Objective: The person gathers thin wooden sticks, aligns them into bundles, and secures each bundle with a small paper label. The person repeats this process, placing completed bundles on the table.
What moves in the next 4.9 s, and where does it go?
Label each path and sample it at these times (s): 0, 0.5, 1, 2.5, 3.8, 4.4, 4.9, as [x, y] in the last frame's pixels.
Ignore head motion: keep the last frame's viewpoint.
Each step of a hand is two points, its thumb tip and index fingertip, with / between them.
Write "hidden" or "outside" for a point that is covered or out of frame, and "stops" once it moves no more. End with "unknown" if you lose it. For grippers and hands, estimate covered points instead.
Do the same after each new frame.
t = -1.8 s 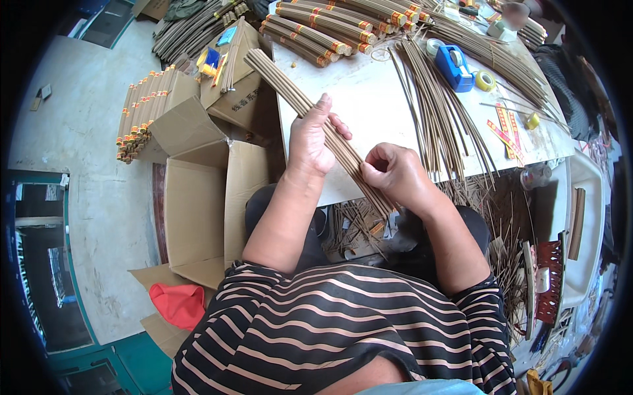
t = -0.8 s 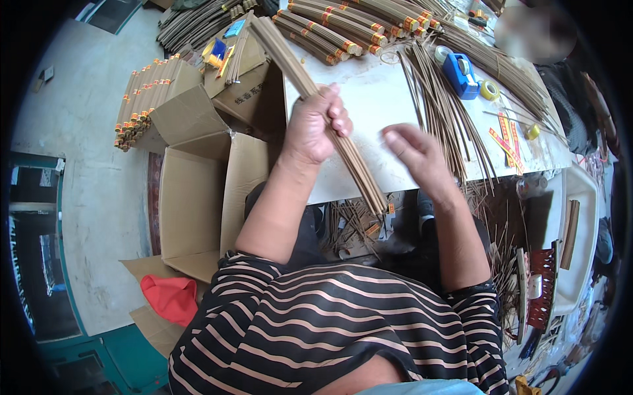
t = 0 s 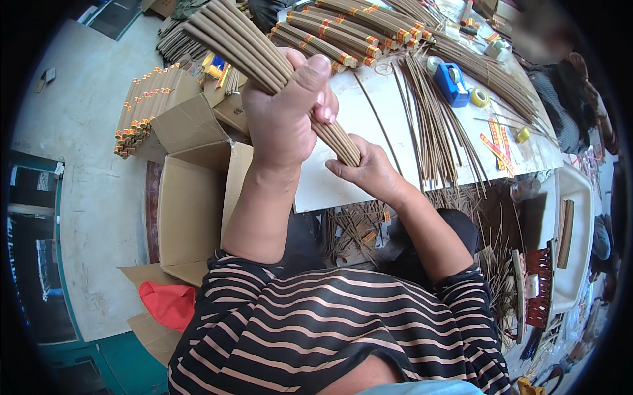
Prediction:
bundle of thin wooden sticks: [302, 99] [328, 91] [329, 91] [304, 108] [281, 130] [371, 245] [387, 233]
left hand: [324, 61]/[308, 79] [356, 96]/[340, 100] [357, 106]/[343, 110] [339, 118]/[316, 128] [315, 168]/[295, 173] [364, 271]/[355, 264] [384, 253]/[384, 234]
right hand: [329, 166]/[339, 160] [326, 148]/[331, 138] [325, 151]/[329, 137] [316, 184]/[326, 184] [329, 212]/[334, 198] [382, 234]/[387, 235] [418, 195]/[418, 208]

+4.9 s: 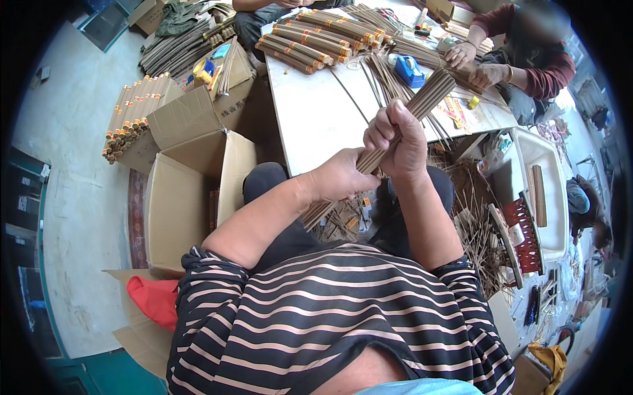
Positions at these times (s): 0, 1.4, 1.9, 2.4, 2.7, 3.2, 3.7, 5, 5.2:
bundle of thin wooden sticks: [376, 153] [352, 163] [343, 151] [346, 159] [344, 165] [347, 168] [352, 168] [358, 167] [358, 168]
red and yellow paper label: [451, 112] [451, 112] [450, 110] [368, 143] [337, 164] [339, 174] [344, 174] [351, 180] [353, 179]
left hand: [376, 180]/[372, 170] [356, 185]/[349, 182] [353, 172]/[347, 170] [359, 177]/[352, 173] [358, 187]/[358, 183] [361, 189]/[362, 185] [353, 191]/[358, 183] [343, 168]/[355, 187] [345, 170]/[355, 187]
right hand: [393, 104]/[395, 119] [453, 86]/[451, 84] [451, 120]/[451, 116] [379, 146]/[376, 155] [345, 166]/[352, 183] [343, 176]/[351, 187] [350, 177]/[353, 186] [355, 179]/[364, 185] [356, 181]/[371, 183]

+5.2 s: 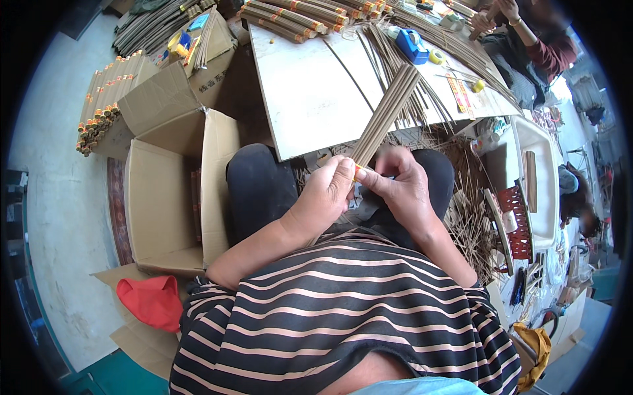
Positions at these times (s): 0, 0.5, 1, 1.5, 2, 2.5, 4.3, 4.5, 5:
bundle of thin wooden sticks: [362, 158] [368, 157] [379, 172] [395, 186] [399, 184] [388, 172] [365, 153] stops
red and yellow paper label: [357, 172] [365, 170] [371, 188] [378, 204] [380, 203] [371, 186] [358, 162] stops
left hand: [349, 161]/[358, 179] [354, 165]/[362, 158] [363, 175]/[369, 149] [369, 187]/[355, 150] [373, 185]/[382, 206] [367, 178]/[369, 189] [356, 178]/[354, 139] [361, 181]/[361, 139] [359, 158]/[374, 163]
right hand: [360, 173]/[376, 175] [364, 176]/[355, 179] [373, 192]/[360, 179] [380, 218]/[370, 177] [381, 217]/[375, 167] [375, 175]/[374, 166] [360, 169]/[364, 158] [363, 170]/[367, 156] [365, 167]/[368, 142]

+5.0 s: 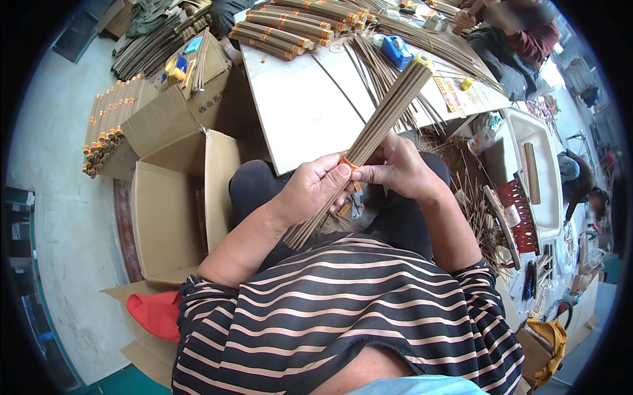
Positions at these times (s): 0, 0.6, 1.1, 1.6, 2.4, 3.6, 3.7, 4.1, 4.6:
bundle of thin wooden sticks: [356, 158] [331, 113] [324, 79] [327, 84] [328, 86] [325, 88] [324, 88] [326, 89] [324, 109]
red and yellow paper label: [349, 167] [331, 125] [324, 87] [327, 92] [328, 93] [326, 94] [325, 94] [327, 93] [323, 116]
left hand: [347, 165]/[363, 170] [325, 118]/[338, 127] [315, 81]/[331, 89] [318, 86]/[334, 95] [320, 87]/[333, 97] [317, 89]/[333, 96] [316, 88]/[332, 95] [320, 89]/[336, 95] [336, 120]/[337, 118]
right hand: [354, 174]/[356, 150] [376, 95]/[373, 92] [410, 57]/[417, 60] [412, 58]/[414, 60] [414, 65]/[417, 66] [412, 67]/[414, 66] [412, 66]/[413, 67] [389, 61]/[389, 64] [333, 122]/[342, 124]

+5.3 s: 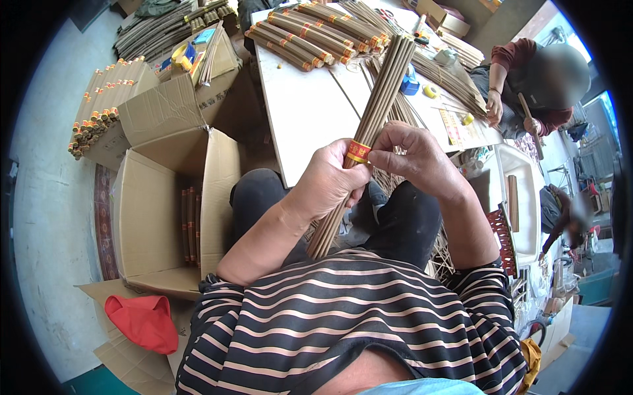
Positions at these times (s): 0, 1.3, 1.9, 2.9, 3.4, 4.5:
bundle of thin wooden sticks: [360, 146] [365, 147] [369, 151] [326, 96] [343, 96] [342, 100]
red and yellow paper label: [358, 152] [364, 159] [366, 166] hidden hidden hidden
left hand: [372, 167]/[369, 159] [352, 145]/[374, 161] [345, 142]/[385, 158] [356, 115]/[356, 99] [387, 71]/[366, 52] [391, 71]/[366, 64]
right hand: [370, 158]/[381, 159] [370, 161]/[378, 157] [374, 163]/[364, 152] [332, 175]/[329, 162] [315, 117]/[318, 97] [311, 123]/[310, 117]

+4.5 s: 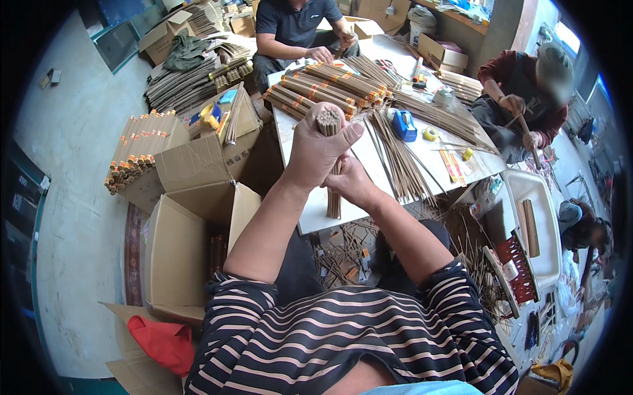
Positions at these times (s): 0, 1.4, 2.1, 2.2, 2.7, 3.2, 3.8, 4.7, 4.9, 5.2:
bundle of thin wooden sticks: [332, 158] [322, 180] [328, 161] [326, 160] [327, 162] [320, 228] [360, 266] [351, 254] [349, 256] [346, 261]
red and yellow paper label: hidden [334, 216] hidden hidden hidden [302, 254] [327, 296] hidden hidden hidden
left hand: [361, 130]/[344, 127] [319, 109]/[313, 125] [354, 130]/[339, 136] [349, 126]/[334, 133] [350, 131]/[339, 144] [371, 208]/[363, 206] [384, 239]/[384, 251] [375, 221]/[377, 237] stops
right hand: [313, 178]/[313, 173] [298, 190]/[312, 192] [310, 174]/[314, 163] [310, 171]/[313, 161] [307, 168]/[309, 152] [347, 191]/[356, 163] [379, 225]/[377, 234] [453, 173]/[459, 175] stops

